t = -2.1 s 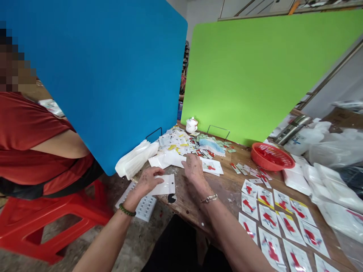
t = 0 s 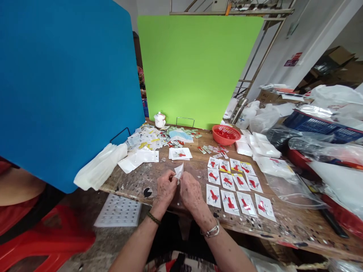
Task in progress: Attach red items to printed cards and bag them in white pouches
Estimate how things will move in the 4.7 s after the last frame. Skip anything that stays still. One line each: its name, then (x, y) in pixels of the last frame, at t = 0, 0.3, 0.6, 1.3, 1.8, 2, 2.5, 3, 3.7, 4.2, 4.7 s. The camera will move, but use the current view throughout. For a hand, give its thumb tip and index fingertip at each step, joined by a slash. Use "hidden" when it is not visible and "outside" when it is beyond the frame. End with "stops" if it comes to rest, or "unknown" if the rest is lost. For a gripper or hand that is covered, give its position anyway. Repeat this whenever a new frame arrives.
white pouch: (179, 172) (179, 168) (181, 165) (188, 168) (178, 173) (178, 174) (176, 177) (177, 177) (176, 178) (177, 177) (201, 165)
left hand: (175, 179)/(178, 180) (180, 177)/(183, 179) (182, 174)/(183, 180) (189, 175)/(190, 174) (175, 164)/(184, 162) (172, 164)/(175, 157) (176, 168)/(179, 167) (178, 169)/(181, 168) (179, 169)/(181, 168) (179, 170)/(181, 168) (205, 159)/(207, 160)
right hand: (184, 179)/(180, 181) (187, 176)/(185, 174) (189, 173)/(185, 171) (194, 172)/(190, 171) (189, 175)/(186, 171) (189, 177)/(185, 175) (190, 180)/(185, 174) (224, 159)/(218, 158) (216, 161)/(214, 157) (217, 158)/(216, 156) (218, 158)/(215, 157)

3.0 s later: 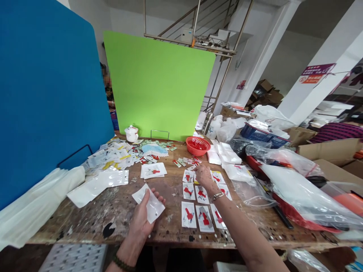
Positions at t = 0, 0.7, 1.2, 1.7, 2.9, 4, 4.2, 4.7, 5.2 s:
white pouch: (149, 202) (149, 203) (150, 202) (176, 183) (156, 180) (148, 187) (152, 186) (150, 188) (156, 192)
printed card with red item: (188, 177) (188, 177) (188, 177) (188, 177) (179, 188) (165, 200) (163, 199) (157, 195) (163, 196)
left hand: (151, 191)/(154, 190) (152, 192)/(154, 189) (152, 193)/(154, 190) (179, 176)/(182, 176) (157, 171)/(159, 171) (152, 175)/(155, 174) (154, 176)/(157, 174) (152, 177)/(156, 176) (157, 182)/(160, 180)
right hand: (199, 173)/(193, 172) (192, 175)/(190, 171) (192, 172)/(191, 170) (193, 172)/(191, 171) (180, 185)/(182, 181) (164, 199)/(167, 195) (163, 196)/(166, 192) (161, 194)/(166, 191) (162, 192)/(165, 192)

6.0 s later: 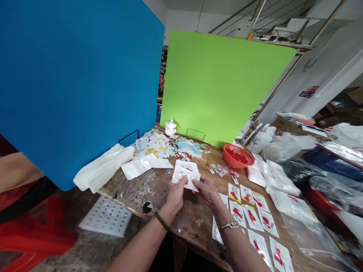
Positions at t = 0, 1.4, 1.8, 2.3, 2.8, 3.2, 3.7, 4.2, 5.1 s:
white pouch: (161, 162) (175, 188) (184, 190) (183, 181) (160, 161) stops
white pouch: (186, 178) (188, 167) stops
white pouch: hidden (176, 194) (187, 199) (189, 196) (201, 189) (212, 193) (203, 193) (203, 194) (207, 193)
left hand: (189, 176)/(186, 173) (171, 181)/(170, 174) (178, 184)/(178, 181) (177, 172)/(178, 170) (157, 158)/(158, 150) (207, 204)/(204, 199) (199, 200)/(200, 200) (196, 202)/(195, 203) (192, 202)/(193, 205)
right hand: (192, 179)/(192, 177) (187, 190)/(188, 195) (196, 197)/(201, 204) (204, 192)/(206, 201) (208, 194)/(206, 194) (203, 200)/(206, 207) (199, 202)/(197, 205) (199, 201)/(196, 205) (201, 205)/(196, 207)

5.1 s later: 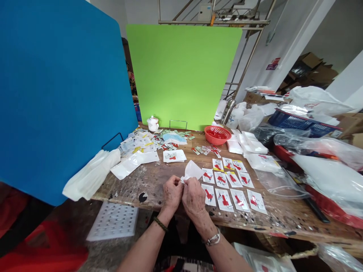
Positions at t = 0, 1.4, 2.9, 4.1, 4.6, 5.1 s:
white pouch: (192, 172) (172, 182) (198, 178) stops
left hand: (181, 182)/(182, 184) (177, 174)/(177, 172) (203, 169)/(204, 170) (205, 170)/(206, 170) (206, 170)/(207, 171) (206, 171)/(209, 172)
right hand: (188, 182)/(185, 185) (187, 186)/(188, 185) (212, 171)/(208, 168) (210, 170)/(206, 168) (206, 175)/(206, 170) (207, 172)/(204, 169)

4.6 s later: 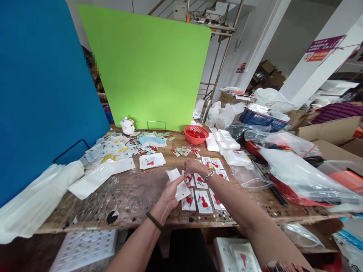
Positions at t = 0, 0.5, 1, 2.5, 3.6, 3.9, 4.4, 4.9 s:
white pouch: (123, 165) (123, 165) (123, 165) (123, 165) (123, 165) (123, 165) (123, 165) (116, 172)
white pouch: (178, 184) (178, 184) (153, 180) (147, 183) (151, 186) (147, 185) (151, 161) (149, 163)
printed card with red item: (189, 179) (189, 178) (178, 181) (154, 193) (153, 189) (148, 187) hidden hidden
left hand: (185, 174)/(186, 176) (185, 176)/(188, 176) (154, 169)/(156, 169) (151, 173)/(154, 174) (153, 179)/(157, 175) (151, 177)/(154, 173) (127, 171)/(129, 164) (112, 163)/(117, 164)
right hand: (186, 179)/(186, 174) (187, 175)/(184, 173) (178, 177)/(178, 170) (156, 187)/(164, 186) (155, 188)/(156, 185) (158, 180)/(157, 183) (156, 158)/(158, 159) (155, 169)/(151, 164)

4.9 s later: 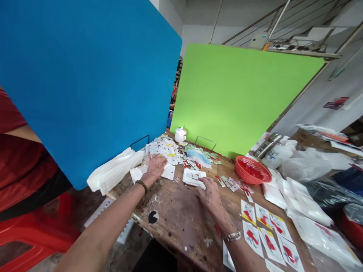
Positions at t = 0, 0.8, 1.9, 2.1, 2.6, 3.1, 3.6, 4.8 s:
white pouch: (164, 171) (201, 210) (219, 215) (216, 210) (216, 211) (210, 211) (193, 210) (206, 243)
small red item: (218, 230) (218, 230) (218, 230) (218, 230) (218, 230) (218, 230) (218, 230) (229, 234)
left hand: (164, 162)/(168, 164) (201, 196)/(201, 194) (202, 216)/(202, 218) (204, 214)/(204, 215) (203, 215)/(204, 218) (205, 207)/(196, 197) (201, 203)/(201, 202) (216, 233)/(215, 232)
right hand: (200, 186)/(197, 179) (212, 216)/(213, 222) (209, 223)/(204, 223) (207, 220)/(202, 220) (213, 224)/(207, 220) (217, 216)/(215, 214) (201, 217)/(204, 225) (234, 241)/(233, 238)

